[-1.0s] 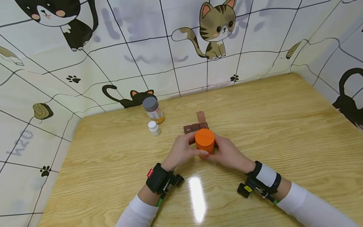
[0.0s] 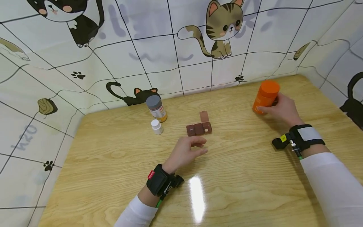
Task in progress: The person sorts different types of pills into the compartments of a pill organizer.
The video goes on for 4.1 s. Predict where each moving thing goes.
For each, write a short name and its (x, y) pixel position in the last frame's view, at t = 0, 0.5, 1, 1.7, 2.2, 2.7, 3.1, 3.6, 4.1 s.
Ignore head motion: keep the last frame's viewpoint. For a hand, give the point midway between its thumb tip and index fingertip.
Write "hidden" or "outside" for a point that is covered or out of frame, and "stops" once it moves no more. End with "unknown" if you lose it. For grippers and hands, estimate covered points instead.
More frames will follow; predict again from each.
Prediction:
left hand: (209, 146) (208, 146) (197, 131) (199, 131) (199, 130) (199, 131) (197, 128) stops
right hand: (266, 103) (265, 104) (270, 89) (210, 110) (209, 116) (211, 136) stops

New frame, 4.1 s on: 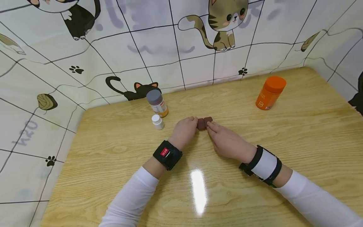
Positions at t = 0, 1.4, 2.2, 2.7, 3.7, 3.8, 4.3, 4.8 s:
right hand: (213, 133) (201, 129) (202, 129) (200, 120) (199, 110) stops

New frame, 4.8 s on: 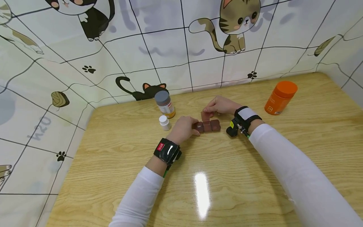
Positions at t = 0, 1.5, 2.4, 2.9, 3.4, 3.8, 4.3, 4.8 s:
small white pill bottle: (165, 124) (165, 124) (194, 133) (210, 143) stops
white bottle cap: (163, 119) (163, 119) (193, 129) (211, 138) stops
left hand: (202, 128) (160, 117) (197, 133) (215, 142) (216, 145) stops
right hand: (207, 112) (229, 126) (222, 132) (212, 138) stops

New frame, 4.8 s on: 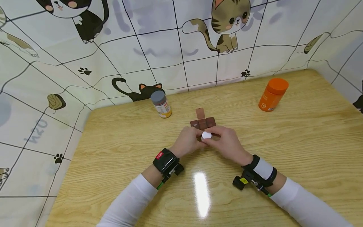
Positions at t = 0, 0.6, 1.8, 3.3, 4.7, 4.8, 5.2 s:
white bottle cap: (207, 135) (207, 135) (207, 134) (207, 134) (208, 134) (208, 134) (219, 124)
right hand: (207, 137) (207, 133) (208, 131) (207, 138) (209, 138) (208, 138) (220, 124)

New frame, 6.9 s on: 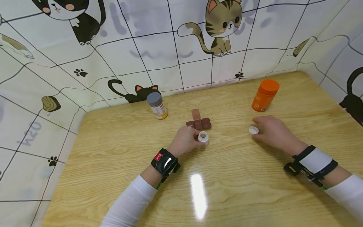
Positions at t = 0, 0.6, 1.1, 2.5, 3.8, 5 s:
small white pill bottle: (204, 139) (203, 139) (203, 139) (207, 117) (199, 122) hidden
left hand: (206, 144) (207, 144) (197, 127) (193, 130) unknown
right hand: (254, 129) (205, 139) (203, 140) (209, 118) (203, 118) (198, 121)

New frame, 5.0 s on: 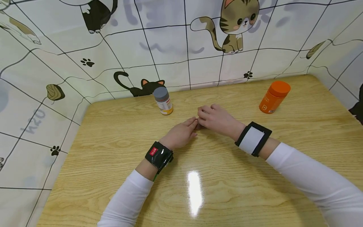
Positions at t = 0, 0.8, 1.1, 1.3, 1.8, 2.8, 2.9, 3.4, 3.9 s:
small white pill bottle: hidden (208, 120) (213, 115) (218, 115) (211, 137) (209, 140) stops
right hand: (205, 120) (212, 117) (215, 115) (218, 115) (211, 138) (210, 142) (210, 142) (210, 144) (252, 128)

